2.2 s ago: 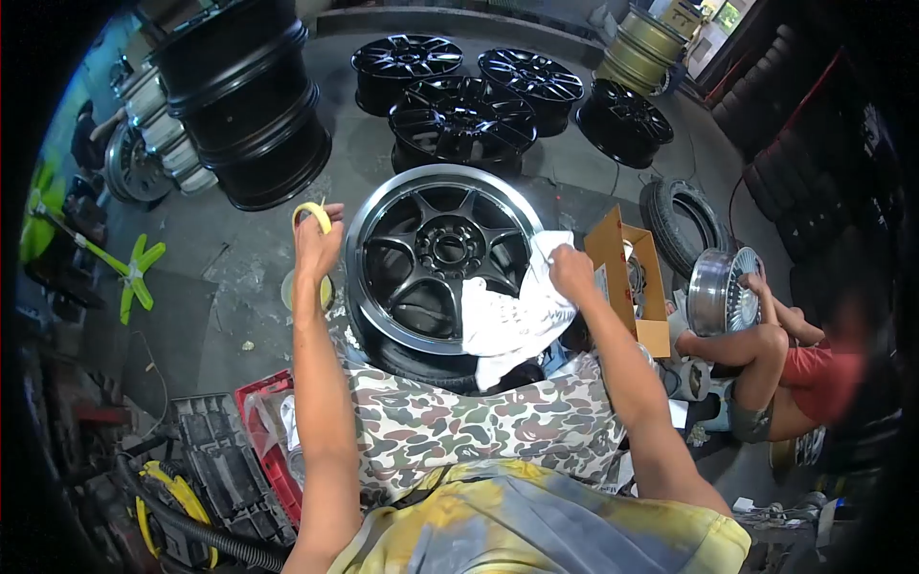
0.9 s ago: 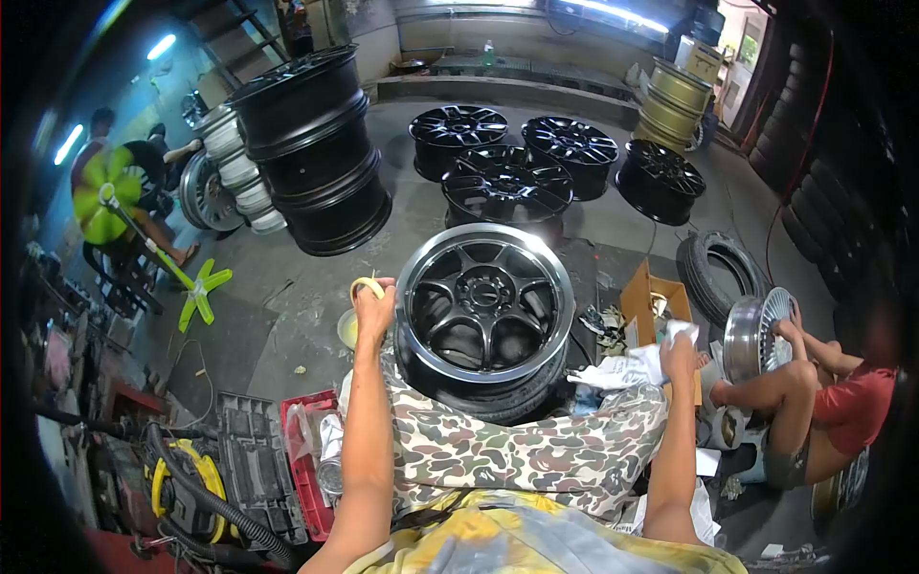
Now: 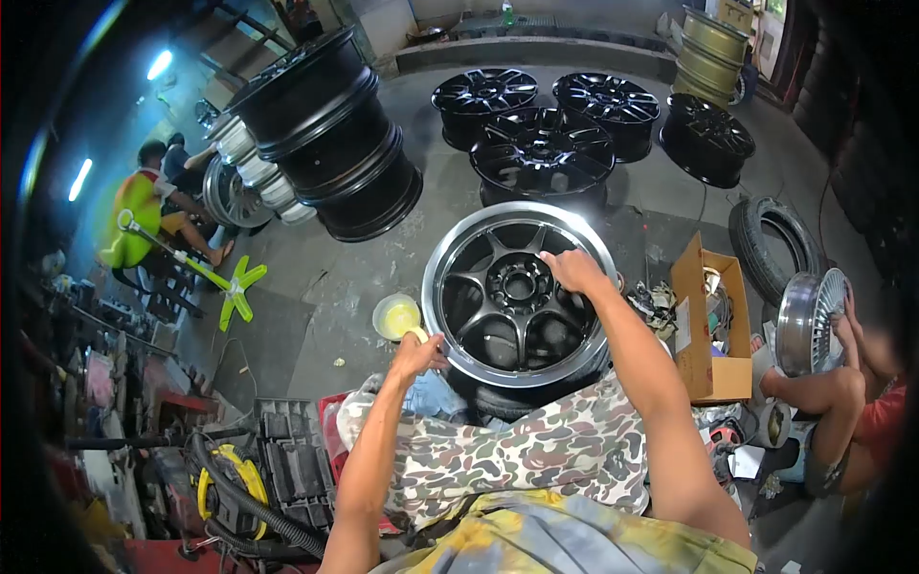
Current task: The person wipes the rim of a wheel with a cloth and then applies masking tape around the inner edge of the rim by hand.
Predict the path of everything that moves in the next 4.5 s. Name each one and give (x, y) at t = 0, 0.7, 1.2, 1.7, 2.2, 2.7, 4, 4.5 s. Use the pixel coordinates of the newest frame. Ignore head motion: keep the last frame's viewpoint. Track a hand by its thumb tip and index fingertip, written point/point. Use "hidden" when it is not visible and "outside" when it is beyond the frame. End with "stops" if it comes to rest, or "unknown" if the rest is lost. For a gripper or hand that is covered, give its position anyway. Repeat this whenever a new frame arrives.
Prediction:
roll of yellow masking tape: (416, 336) (416, 267) (526, 273) (619, 238) (618, 250) (624, 270) stops
left hand: (441, 335)/(440, 346) (440, 268)/(420, 262) (541, 279)/(540, 265) (454, 248)/(453, 246) (438, 299)/(433, 305) (433, 273)/(429, 278) outside outside
right hand: (543, 256)/(563, 272) (544, 318)/(568, 312) (528, 307)/(522, 289) (603, 250)/(611, 261) (601, 260)/(617, 261) (602, 270)/(623, 278) (603, 280)/(620, 274) (608, 285)/(623, 278)

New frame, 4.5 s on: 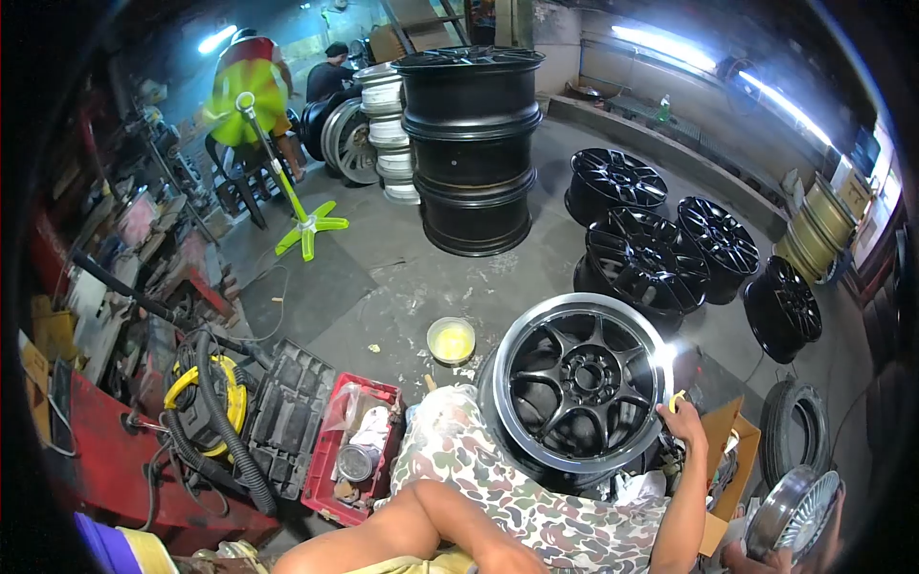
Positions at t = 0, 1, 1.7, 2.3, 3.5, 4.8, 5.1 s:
black alloy wheel with polished silver lip: (583, 382) (613, 382) (587, 382) (586, 378) (572, 404) (575, 391) (574, 395)
roll of yellow masking tape: (676, 400) (669, 364) (678, 384) (673, 400) (666, 422) (662, 426) (660, 433)
left hand: outside (603, 410)/(607, 402) (519, 334)/(509, 325) (530, 315)/(513, 311) (506, 350)/(499, 339) (514, 332)/(505, 325) (511, 342)/(503, 332)
right hand: (660, 408)/(672, 407) (658, 379)/(653, 371) (662, 390)/(672, 395) (655, 404)/(666, 404) (649, 429)/(658, 426) (642, 433)/(656, 433) (635, 436)/(659, 430)

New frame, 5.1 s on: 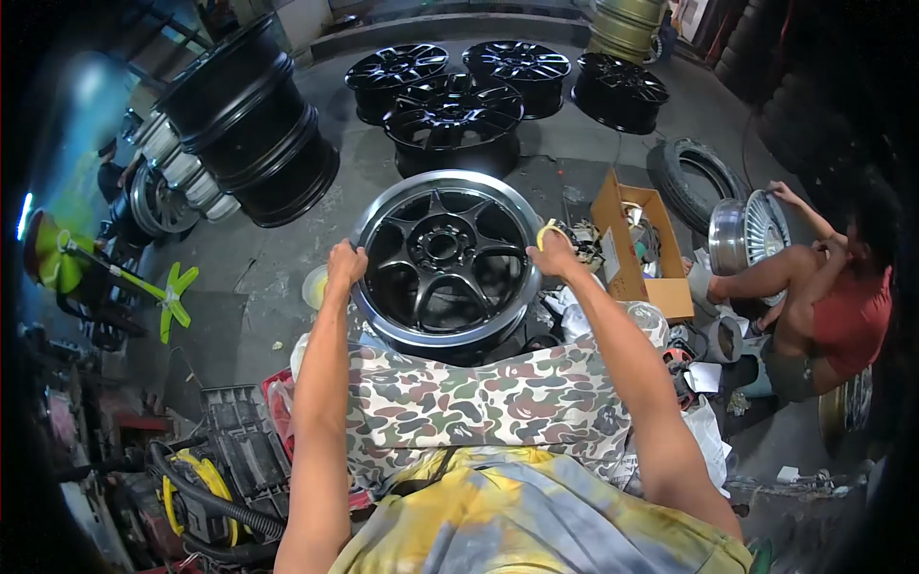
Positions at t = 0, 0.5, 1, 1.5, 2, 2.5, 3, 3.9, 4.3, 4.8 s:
black alloy wheel with polished silver lip: (447, 254) (445, 247) (455, 260) (476, 288) stops
roll of yellow masking tape: (549, 235) (548, 236) (559, 258) (585, 308) (514, 316) (478, 341) (487, 334) (455, 384) stops
left hand: (359, 247)/(349, 246) (356, 255)/(350, 249) (357, 256)/(348, 253) (388, 265)/(376, 248) (382, 260)/(371, 250) (453, 310)/(448, 305) (453, 310)/(443, 307) (401, 314)/(393, 310) stops
right hand: (527, 251)/(547, 234) (526, 246)/(545, 240) (542, 264)/(557, 255) (566, 314)/(584, 306) (508, 333)/(503, 334) (484, 365)/(484, 358) (480, 340)/(484, 328) (426, 361)/(421, 346) (433, 369)/(426, 355) (430, 370)/(426, 356)

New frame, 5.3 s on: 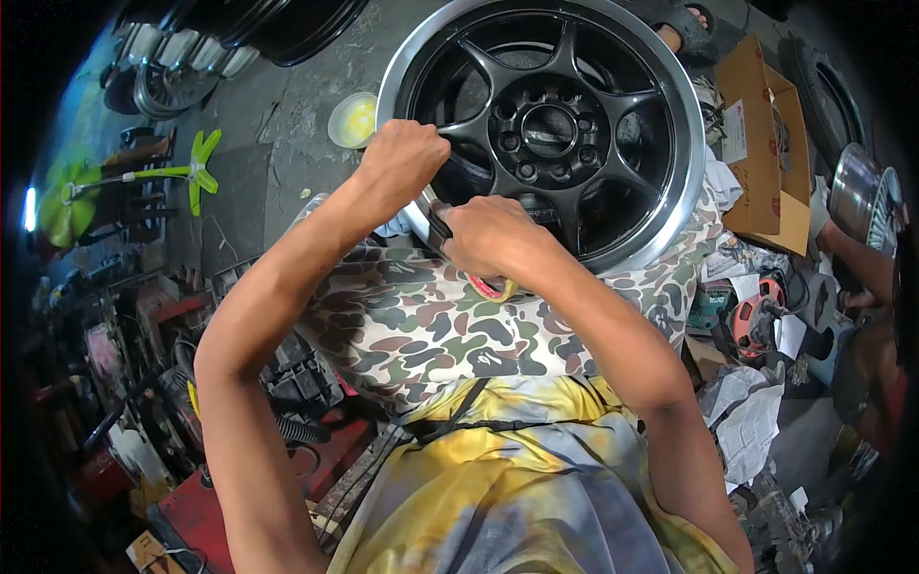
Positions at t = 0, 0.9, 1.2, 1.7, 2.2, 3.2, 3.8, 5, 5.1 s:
left hand: (421, 160)/(420, 158) (412, 170)/(409, 169) (408, 154)/(400, 143) (411, 160)/(407, 165) (416, 161)/(408, 158) (419, 176)/(413, 167) (421, 179)/(414, 168) (422, 195)/(420, 186) (422, 197)/(419, 187)
right hand: (459, 253)/(462, 234) (449, 241)/(449, 209) (450, 250)/(445, 207) (452, 246)/(448, 207) (459, 231)/(450, 206) (453, 244)/(447, 211) (457, 248)/(447, 215) (457, 252)/(454, 223) (456, 252)/(455, 226)

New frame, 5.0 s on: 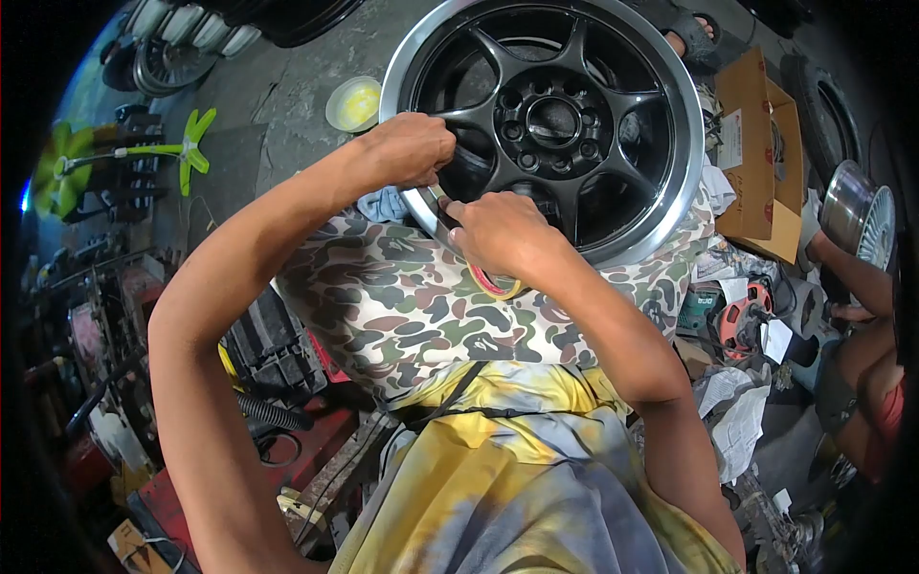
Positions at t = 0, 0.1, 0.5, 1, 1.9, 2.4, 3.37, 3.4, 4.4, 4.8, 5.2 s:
roll of yellow masking tape: (495, 278) (495, 278) (494, 277) (497, 278) (497, 267) (494, 271) (499, 253) (500, 253) (507, 276) (509, 276) (511, 212)
left hand: (425, 176)/(423, 167) (425, 178)/(423, 169) (435, 187)/(431, 177) (413, 241)/(418, 219) (404, 178)/(443, 143) (431, 241)/(419, 229) (439, 214)/(444, 173) (439, 214)/(445, 174) (442, 216)/(455, 186) (442, 215)/(455, 189) (446, 222)/(462, 193)
right hand: (457, 235)/(455, 207) (456, 234)/(456, 209) (459, 236)/(459, 216) (465, 234)/(457, 199) (465, 222)/(465, 184) (466, 229)/(464, 187) (474, 215)/(478, 194) (474, 214)/(478, 194) (476, 233)/(489, 213) (479, 233)/(488, 213) (493, 198)/(492, 180)

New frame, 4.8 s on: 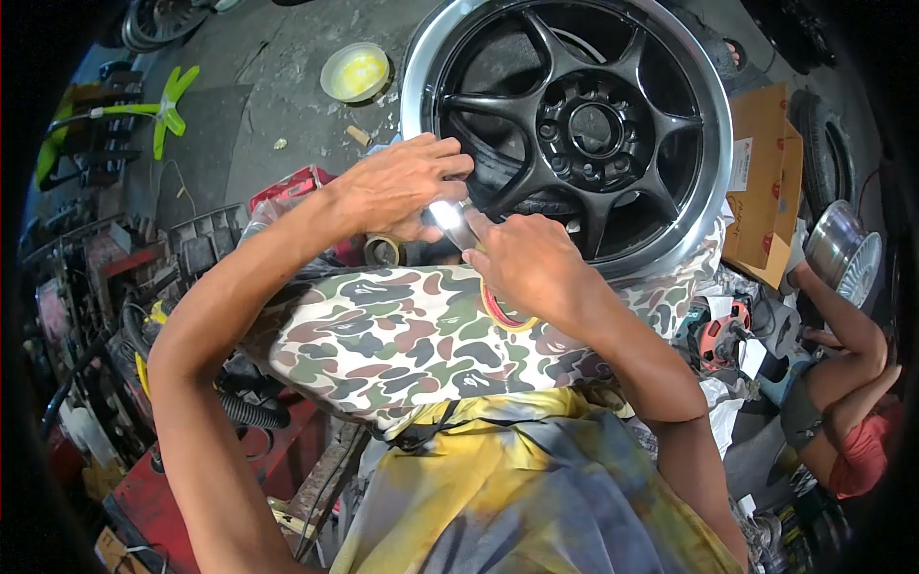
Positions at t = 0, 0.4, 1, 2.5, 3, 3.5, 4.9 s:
roll of yellow masking tape: (508, 307) (524, 248) (538, 301) (563, 315) (560, 317) (560, 313) (566, 312)
right hand: (478, 257)/(488, 230) (506, 231)/(504, 203) (503, 281)/(511, 241) (528, 273)/(508, 243) (539, 281)/(511, 242) (538, 289)/(507, 241) (533, 267)/(505, 237)

